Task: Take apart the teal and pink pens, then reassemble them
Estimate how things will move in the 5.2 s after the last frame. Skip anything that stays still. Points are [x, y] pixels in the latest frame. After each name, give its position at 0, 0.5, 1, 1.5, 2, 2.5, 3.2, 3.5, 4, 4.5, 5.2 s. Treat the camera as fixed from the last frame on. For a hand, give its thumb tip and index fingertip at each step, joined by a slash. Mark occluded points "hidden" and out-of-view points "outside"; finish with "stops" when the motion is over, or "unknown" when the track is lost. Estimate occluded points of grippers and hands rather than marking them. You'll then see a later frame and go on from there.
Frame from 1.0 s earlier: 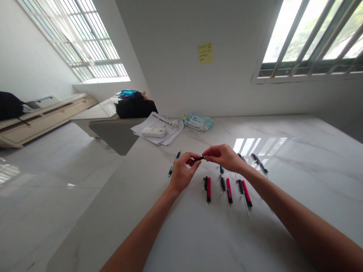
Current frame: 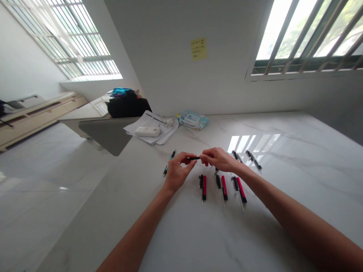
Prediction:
black pen grip section: [194, 158] [187, 152] [185, 152] [192, 155] [190, 154] [197, 159] [198, 160] [197, 159] [196, 157] [195, 157] [198, 159]
teal pen barrel: [215, 166] [215, 166] [219, 159] [197, 163] [193, 159] [199, 163] [200, 163] [199, 163] [197, 162] [197, 161] [200, 163]
white ink refill: hidden hidden hidden hidden [215, 167] [215, 167] [215, 167] [215, 167] [213, 166] [216, 139] [207, 143]
small metal pen tip: [200, 157] [192, 156] hidden hidden hidden hidden hidden hidden hidden hidden hidden
left hand: [197, 160]/[196, 157] [188, 151]/[188, 151] [191, 153]/[191, 154] [198, 159]/[200, 158] [197, 156]/[197, 153] [202, 163]/[202, 160] [204, 165]/[203, 163] [203, 164]/[203, 161] [201, 161]/[201, 158] [201, 161]/[201, 158] [205, 164]/[205, 160]
right hand: [201, 156]/[204, 165] [215, 160]/[210, 143] [217, 169]/[209, 149] [202, 173]/[190, 150] [214, 164]/[213, 163] [204, 154]/[203, 153] [205, 156]/[200, 154] [208, 154]/[201, 151] [216, 162]/[213, 166] [216, 137]/[210, 132] [204, 149]/[203, 155]

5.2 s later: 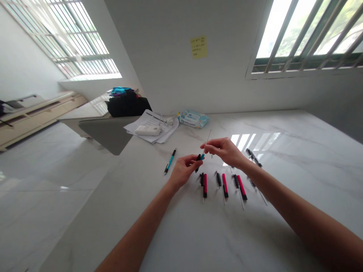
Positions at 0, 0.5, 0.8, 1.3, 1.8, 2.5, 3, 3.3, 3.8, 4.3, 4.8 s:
black pen grip section: [199, 158] [194, 155] [195, 155] [199, 159] [199, 159] [202, 149] [217, 139] [217, 141] [216, 143] [215, 145] [208, 152]
white ink refill: [207, 141] [197, 143] [200, 145] [207, 148] [207, 148] [206, 152] [205, 149] [206, 149] [205, 150] [205, 152] hidden
left hand: [205, 162]/[205, 158] [200, 158]/[201, 154] [202, 159]/[202, 156] [205, 163]/[205, 159] [205, 163]/[205, 160] [205, 164]/[205, 161] [197, 157]/[196, 156] [197, 158]/[196, 157] [198, 159]/[196, 157] [198, 159]/[197, 157] [201, 161]/[199, 158]
right hand: [204, 147]/[203, 153] [214, 155]/[211, 156] [212, 153]/[211, 153] [213, 138]/[212, 135] [211, 142]/[210, 138] [205, 149]/[203, 147] [217, 137]/[212, 137] [217, 144]/[213, 137] [217, 146]/[212, 140] [217, 147]/[211, 143] [213, 153]/[206, 150]

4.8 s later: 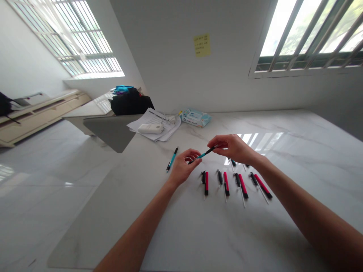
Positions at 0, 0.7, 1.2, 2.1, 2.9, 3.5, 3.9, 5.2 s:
black pen grip section: [210, 150] [210, 152] [210, 152] [209, 153] [209, 153] [209, 156] [206, 161] hidden
teal pen barrel: [200, 156] [199, 157] [200, 156] [200, 156] [200, 156] [202, 157] [199, 160] [178, 151]
left hand: [202, 159]/[201, 156] [202, 159]/[201, 156] [201, 159]/[200, 156] [201, 158]/[201, 156] [201, 158]/[201, 156] [201, 159]/[202, 157] [198, 158]/[198, 147] [174, 156]/[174, 155]
right hand: [214, 151]/[208, 148] [216, 152]/[213, 150] [214, 154]/[211, 150] [211, 153]/[213, 153] [210, 156]/[211, 153] [209, 155]/[214, 161] [207, 162]/[211, 167] [181, 164]/[182, 157]

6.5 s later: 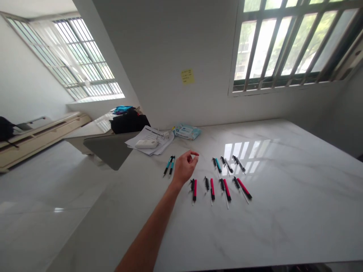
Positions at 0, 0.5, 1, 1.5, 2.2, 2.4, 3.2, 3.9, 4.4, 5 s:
black pen grip section: [214, 162] [214, 162] [214, 162] [214, 162] [213, 155] [203, 159] [203, 157] [202, 160] [204, 163] [204, 164]
small metal pen tip: hidden hidden hidden hidden hidden hidden [218, 158] [213, 160] [210, 163] [210, 164]
left hand: [197, 157]/[198, 157] [186, 157]/[187, 157] [193, 158]/[194, 159] [196, 160]/[198, 160] [199, 160]/[200, 159] [208, 164]/[205, 158] [202, 158]/[203, 157] [200, 162]/[202, 161] [202, 165]/[205, 164] [203, 166]/[205, 165]

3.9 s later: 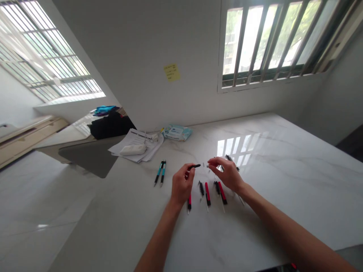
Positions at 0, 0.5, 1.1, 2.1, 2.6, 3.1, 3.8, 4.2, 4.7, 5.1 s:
black pen grip section: [196, 166] [198, 170] [199, 170] [202, 174] [202, 173] [191, 172] [187, 166] [189, 166] [189, 169] [196, 172]
teal pen barrel: [215, 166] [215, 166] [215, 166] [215, 166] [215, 166] [215, 166] [208, 164] [197, 179] [196, 175] [199, 177]
small metal pen tip: [208, 165] [205, 169] [204, 170] [206, 173] [207, 173] [195, 173] hidden hidden hidden hidden
left hand: [194, 169]/[197, 167] [197, 173]/[199, 170] [197, 173]/[200, 171] [201, 177]/[203, 173] [202, 175]/[202, 172] [188, 167]/[189, 167] [193, 170]/[194, 169] [194, 172]/[197, 170] [195, 173]/[196, 172] [200, 177]/[202, 176]
right hand: [211, 167]/[209, 164] [207, 170]/[208, 165] [206, 170]/[205, 167] [206, 172]/[207, 175] [206, 168]/[212, 183] [220, 167]/[216, 154] [210, 176]/[199, 156] [199, 188]/[185, 168] [209, 170]/[208, 171] [211, 162]/[207, 161]

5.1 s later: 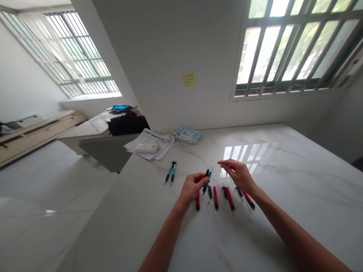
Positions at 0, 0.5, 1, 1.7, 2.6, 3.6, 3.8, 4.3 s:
black pen grip section: [207, 173] [211, 175] [212, 176] [207, 173] [209, 173] [180, 162] [175, 162] [206, 174]
teal pen barrel: [208, 179] [213, 178] [213, 179] [209, 178] [210, 177] [185, 166] [179, 167] [199, 181]
white ink refill: [222, 179] [222, 179] hidden hidden [230, 173] [178, 154] [173, 154] hidden
left hand: [211, 179]/[212, 178] [214, 181]/[216, 179] [214, 181]/[216, 178] [212, 178]/[212, 176] [213, 178]/[212, 176] [185, 167]/[185, 163] [180, 165]/[180, 162] [207, 179]/[207, 174]
right hand: [222, 165]/[218, 164] [218, 170]/[216, 169] [218, 174]/[213, 171] [218, 177]/[218, 182] [223, 164]/[221, 161] [223, 168]/[214, 167] [214, 169]/[209, 172] [218, 169]/[219, 166]

